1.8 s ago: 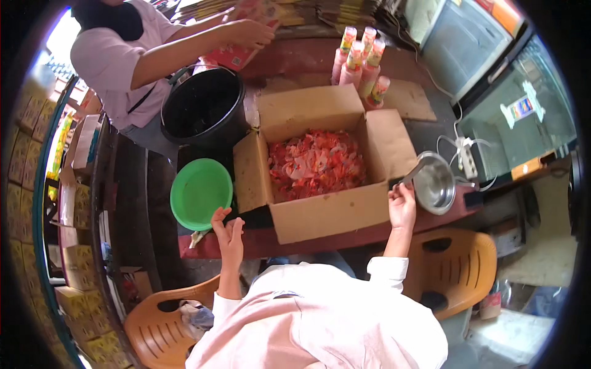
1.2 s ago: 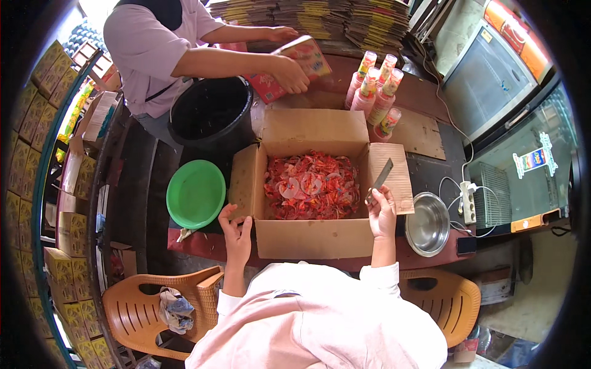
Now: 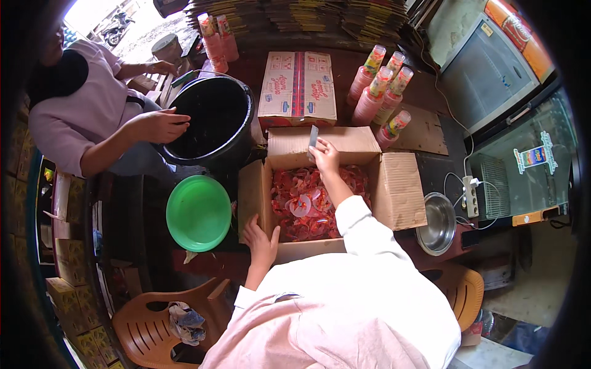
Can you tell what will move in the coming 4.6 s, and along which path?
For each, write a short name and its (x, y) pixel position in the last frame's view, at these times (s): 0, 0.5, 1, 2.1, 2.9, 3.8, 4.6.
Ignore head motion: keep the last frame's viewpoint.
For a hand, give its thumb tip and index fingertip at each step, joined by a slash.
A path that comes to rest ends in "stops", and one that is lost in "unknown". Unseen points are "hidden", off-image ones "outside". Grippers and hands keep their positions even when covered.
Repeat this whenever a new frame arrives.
flat metal knife blade: (313, 139) (306, 131) (301, 131) (287, 133) (309, 97) (305, 58) (299, 58)
left hand: (277, 229)/(256, 216) (279, 231)/(259, 218) (280, 232)/(259, 219) (280, 233)/(259, 220) (276, 235)/(259, 221) (280, 254)/(265, 245) (279, 251)/(266, 243)
right hand: (309, 147)/(315, 138) (301, 138)/(310, 131) (295, 137)/(304, 129) (284, 140)/(293, 130) (312, 104)/(311, 95) (306, 63)/(307, 56) (302, 63)/(301, 60)

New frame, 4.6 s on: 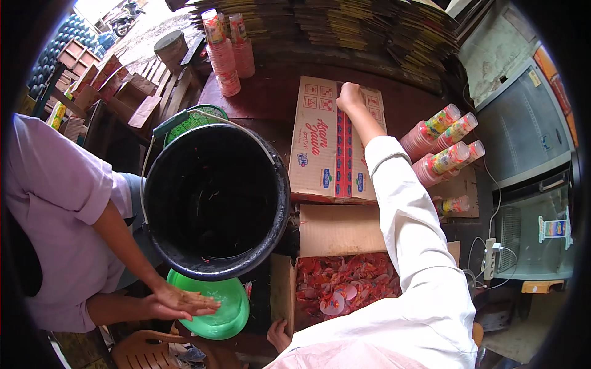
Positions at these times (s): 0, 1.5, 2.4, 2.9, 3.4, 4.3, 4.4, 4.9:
flat metal knife blade: (340, 89) (345, 121) (348, 152) (353, 134) (348, 132) (344, 162) (343, 168) (342, 186)
right hand: (344, 99)/(341, 92) (346, 131)/(345, 120) (348, 163)/(347, 157) (358, 143)/(355, 127) (348, 140)/(346, 128) (346, 173)/(344, 160) (345, 180)/(345, 167) (347, 195)/(345, 190)

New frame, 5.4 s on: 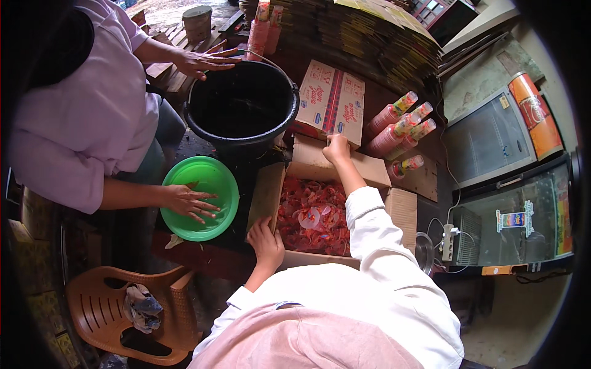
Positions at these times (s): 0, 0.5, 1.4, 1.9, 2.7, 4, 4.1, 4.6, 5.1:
flat metal knife blade: (329, 140) (347, 156) (345, 142) (336, 122) (338, 126) (340, 76) (339, 75) (338, 79) (345, 80)
left hand: (277, 233)/(268, 218) (307, 154)/(301, 149) (298, 103)/(306, 108) (300, 115)/(303, 115) (294, 111)/(297, 108) (303, 117)/(307, 116) (303, 117)/(308, 116) (304, 117)/(308, 116) (298, 110)/(303, 108)
right hand: (329, 147)/(328, 141) (348, 167)/(351, 152) (345, 152)/(348, 140) (338, 130)/(339, 120) (337, 134)/(341, 127) (340, 81)/(341, 75) (337, 82)/(339, 75) (336, 83)/(340, 78) (342, 85)/(345, 82)

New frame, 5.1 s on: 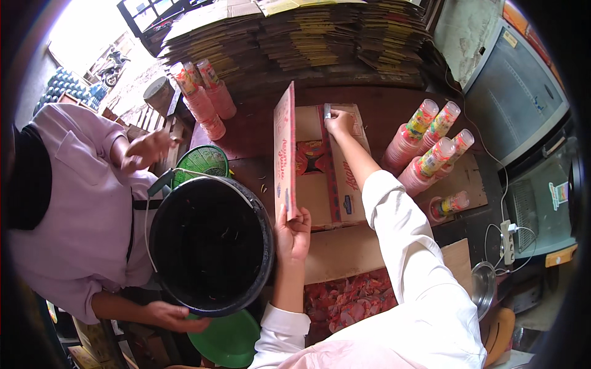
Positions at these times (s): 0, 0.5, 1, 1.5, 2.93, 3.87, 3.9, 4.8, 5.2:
flat metal knife blade: (328, 112) (343, 115) (326, 95) (317, 90) (393, 248) (363, 194) (364, 194) (378, 171) (374, 174)
Asam Jawa printed carton of drink cups: (320, 168) (326, 166) (324, 168) (321, 166) (326, 164) (318, 168) (318, 167) (328, 153) (321, 155)
left hand: (281, 206)/(287, 198) (352, 189)/(316, 171) (336, 186)/(326, 164) (329, 188)/(331, 165) (336, 186)/(318, 173) (305, 199)/(276, 182) (305, 199)/(277, 182) (321, 186)/(284, 168) (298, 191)/(267, 180)
right hand: (327, 119)/(329, 113) (346, 123)/(349, 111) (341, 94)/(335, 94) (324, 90)/(325, 95) (395, 262)/(396, 252) (359, 206)/(362, 201) (359, 206)/(363, 200) (374, 183)/(377, 177) (370, 187)/(372, 179)

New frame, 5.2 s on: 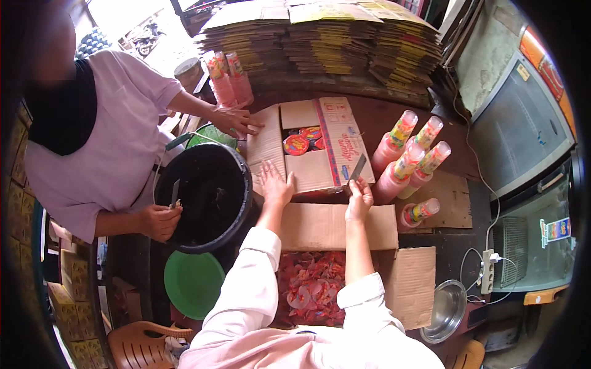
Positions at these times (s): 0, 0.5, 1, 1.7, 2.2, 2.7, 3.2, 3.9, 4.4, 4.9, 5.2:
flat metal knife blade: (357, 171) (361, 174) (370, 193) (376, 211) (379, 219) (383, 222) (385, 228) (399, 236) (390, 195) (359, 174) (363, 178)
left hand: (290, 174)/(266, 160) (287, 172)/(281, 166) (287, 183)/(280, 176) (343, 172)/(345, 171) (346, 174)/(347, 159) (349, 167)/(348, 157) (348, 165)/(343, 153) (384, 149)/(364, 124) (377, 168)/(371, 153) (330, 202)/(332, 176) (308, 196)/(312, 172)
right hand: (352, 181)/(355, 175) (357, 184)/(361, 177) (367, 204)/(371, 196) (373, 225)/(376, 216) (376, 230)/(380, 222) (380, 235)/(384, 226) (382, 243)/(385, 235) (393, 251)/(398, 243) (386, 209)/(390, 200) (361, 188)/(362, 179) (364, 191)/(367, 183)

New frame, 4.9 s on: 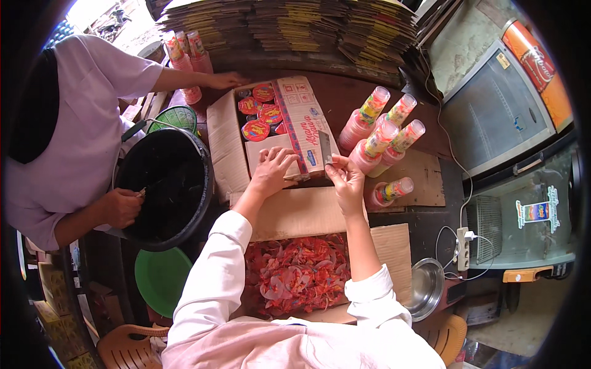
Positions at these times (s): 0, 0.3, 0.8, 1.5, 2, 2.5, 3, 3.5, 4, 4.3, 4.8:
flat metal knife blade: (326, 151) (330, 155) (361, 181) (403, 218) (433, 103) (353, 74) (368, 74) (374, 79) (368, 88) (362, 81) (364, 85)
Asam Jawa printed carton of drink cups: (275, 129) (272, 129) (272, 120) (278, 121) (279, 117) (280, 115) (283, 115) (281, 116) stops
left hand: (295, 182)/(296, 155) (272, 177)/(275, 151) (317, 134)/(303, 127) (361, 145)/(354, 118) (364, 152)/(355, 122) (365, 156)/(357, 126) (358, 169)/(354, 132) unknown
right hand: (328, 166)/(330, 157) (331, 169)/(334, 161) (356, 196)/(361, 184) (395, 233)/(403, 223) (430, 124)/(433, 113) (369, 77)/(364, 76) (382, 80)/(379, 77) (387, 86)/(383, 81) (385, 94)/(382, 92) (373, 86)/(372, 84) (379, 90)/(375, 88)

